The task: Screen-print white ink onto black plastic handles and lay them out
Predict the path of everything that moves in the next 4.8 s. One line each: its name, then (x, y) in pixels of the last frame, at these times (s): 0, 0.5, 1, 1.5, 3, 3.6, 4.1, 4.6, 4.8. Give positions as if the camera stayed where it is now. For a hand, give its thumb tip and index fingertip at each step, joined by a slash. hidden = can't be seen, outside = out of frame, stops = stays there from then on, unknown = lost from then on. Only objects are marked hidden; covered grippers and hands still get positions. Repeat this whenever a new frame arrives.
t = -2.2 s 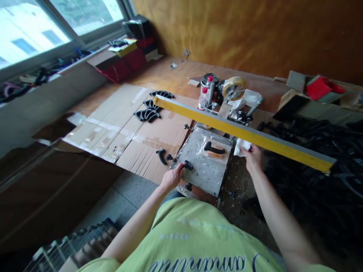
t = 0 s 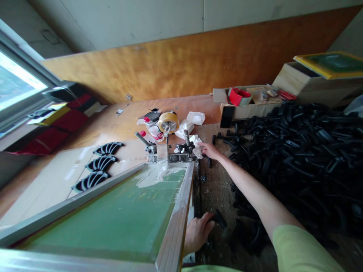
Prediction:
screen-printing frame with green mesh: (122, 212) (122, 212) (122, 212) (118, 211) (160, 221) (141, 210) (158, 175) stops
small wooden squeegee: (162, 155) (162, 155) (162, 155) (162, 155) (142, 218) (136, 174) stops
black plastic handle: (217, 218) (217, 196) hidden hidden hidden hidden hidden hidden hidden
black plastic handle: (175, 192) (175, 192) (175, 192) (175, 192) hidden hidden (130, 242) (96, 248) (83, 265)
black plastic handle: hidden hidden hidden hidden hidden hidden hidden (183, 219) (147, 220)
roll of clear packing tape: (168, 122) (168, 122) (168, 122) (168, 122) (168, 122) (155, 128) (140, 139) stops
left hand: (213, 222)/(215, 216) (215, 202)/(215, 196) (200, 232)/(203, 222) (48, 220)/(90, 190) (127, 231)/(135, 213) (48, 227)/(88, 205) (124, 240)/(135, 244) (105, 244)/(103, 256) (91, 219)/(98, 222)
right hand: (204, 151)/(198, 147) (212, 169)/(212, 165) (229, 177)/(224, 170) (204, 183)/(199, 180) (162, 208)/(161, 209) (195, 165)/(195, 162) (152, 236)/(152, 229) (201, 201)/(200, 195) (174, 202)/(169, 198)

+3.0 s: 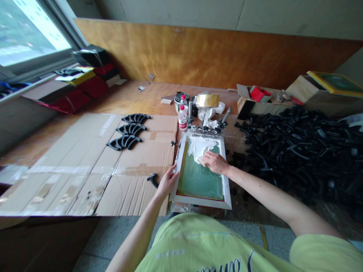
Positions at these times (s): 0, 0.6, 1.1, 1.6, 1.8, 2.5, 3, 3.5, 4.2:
screen-printing frame with green mesh: (201, 171) (212, 148) (210, 134) (210, 134) (210, 134) (201, 171) (201, 170) (202, 169) (213, 136)
small wooden squeegee: (202, 158) (209, 124) (209, 124) (209, 124) (209, 124) (209, 124) (207, 159) (206, 144) (214, 130)
black plastic handle: hidden hidden (186, 176) (148, 184) (150, 187) stops
black plastic handle: hidden hidden hidden (233, 160) (208, 158) hidden hidden hidden (202, 155)
left hand: (179, 172)/(177, 165) (172, 138)/(178, 137) (182, 174)/(185, 181) (151, 185)/(150, 192) (159, 156)/(159, 161) (179, 171)/(176, 164) (179, 172)/(178, 167) (179, 171)/(176, 165) (190, 156)/(194, 158)
right hand: (205, 160)/(204, 162) (230, 136)/(229, 135) (199, 176)/(197, 173) (228, 164)/(227, 160) (211, 160)/(206, 158) (214, 139)/(213, 131) (210, 158)/(208, 160) (204, 148)/(199, 141) (204, 164)/(202, 162)

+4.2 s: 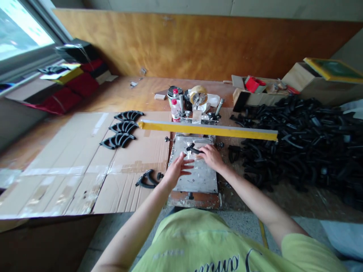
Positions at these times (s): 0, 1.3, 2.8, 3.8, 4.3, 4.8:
screen-printing frame with green mesh: (204, 129) (198, 156) hidden (203, 126) (203, 126) (197, 159)
black plastic handle: (194, 149) (139, 187) stops
left hand: (182, 150)/(186, 152) (157, 148)/(169, 149) unknown
right hand: (197, 158)/(196, 156) (224, 139)/(219, 144) (199, 126)/(196, 113) (231, 150)/(227, 150) (212, 149)/(207, 146) (221, 139)/(219, 140)

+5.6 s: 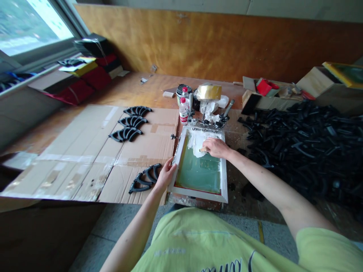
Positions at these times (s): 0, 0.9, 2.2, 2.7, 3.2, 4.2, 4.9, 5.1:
screen-printing frame with green mesh: (200, 163) (218, 124) (216, 129) stops
small wooden squeegee: (204, 148) (206, 116) stops
white wiping cloth: hidden hidden (225, 120) (221, 116) (214, 129) (192, 163) (232, 151) (232, 128)
black plastic handle: hidden (205, 151) hidden hidden (185, 173) (184, 172) (186, 174) (212, 171)
left hand: (176, 165)/(174, 159) (169, 121)/(177, 123) (190, 169)/(186, 170) unknown
right hand: (206, 149)/(204, 152) (216, 147)/(216, 143) (229, 126)/(226, 126) (224, 122)/(222, 123) unknown

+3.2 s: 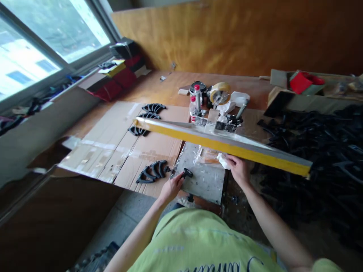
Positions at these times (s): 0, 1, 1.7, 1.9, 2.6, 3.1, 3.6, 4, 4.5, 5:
screen-printing frame with green mesh: (213, 138) (213, 138) (213, 138) (213, 138) (213, 138) (213, 138) (197, 162) (199, 169) stops
small wooden squeegee: (213, 119) (213, 119) (213, 119) (213, 119) (213, 119) (213, 119) (213, 119) (207, 136) (204, 155) (204, 154)
white wiping cloth: (223, 131) (193, 166) (240, 160) (244, 132) hidden hidden hidden hidden hidden hidden
black plastic handle: (185, 175) (185, 174) (186, 176) (213, 178) hidden hidden hidden hidden hidden hidden
black plastic handle: hidden hidden hidden hidden (280, 166) (207, 155) hidden hidden hidden hidden
left hand: (182, 179)/(183, 173) (182, 179)/(183, 173) (184, 179)/(185, 175) (210, 179)/(211, 176) (192, 174)/(194, 172) (171, 156)/(176, 154) (158, 141)/(171, 143) (177, 164)/(177, 157) stops

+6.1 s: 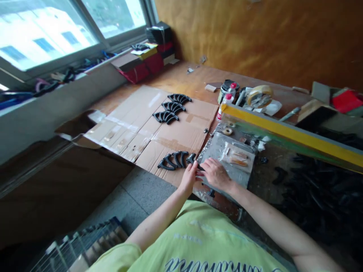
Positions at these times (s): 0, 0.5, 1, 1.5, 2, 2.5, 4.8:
screen-printing frame with green mesh: (281, 134) (281, 134) (281, 134) (281, 134) (281, 134) (281, 134) (240, 163)
black plastic handle: (179, 159) (179, 159) (172, 157) (172, 154) (163, 128) stops
black plastic handle: (184, 159) (178, 157) (176, 156) (176, 153) (168, 129) stops
black plastic handle: (172, 162) (172, 162) (166, 158) (165, 153) (157, 126) stops
black plastic handle: (166, 166) (166, 166) (160, 158) (160, 154) (152, 126) stops
black plastic handle: (197, 165) (158, 174) (153, 160) (153, 155) (146, 126) (150, 128) (150, 128)
roll of clear packing tape: (259, 97) (259, 97) (259, 97) (259, 97) (259, 97) (259, 97) (265, 91)
left hand: (196, 162)/(198, 168) (159, 171)/(164, 178) (160, 162)/(162, 167) (175, 161)/(171, 156) (163, 135)/(160, 131) (169, 145)/(165, 139) (213, 137)/(215, 141)
right hand: (202, 170)/(202, 167) (179, 164)/(180, 162) (178, 163)/(175, 160) (176, 161)/(174, 160) (165, 143)/(161, 136) (242, 158)/(237, 155) (275, 168)/(269, 166)

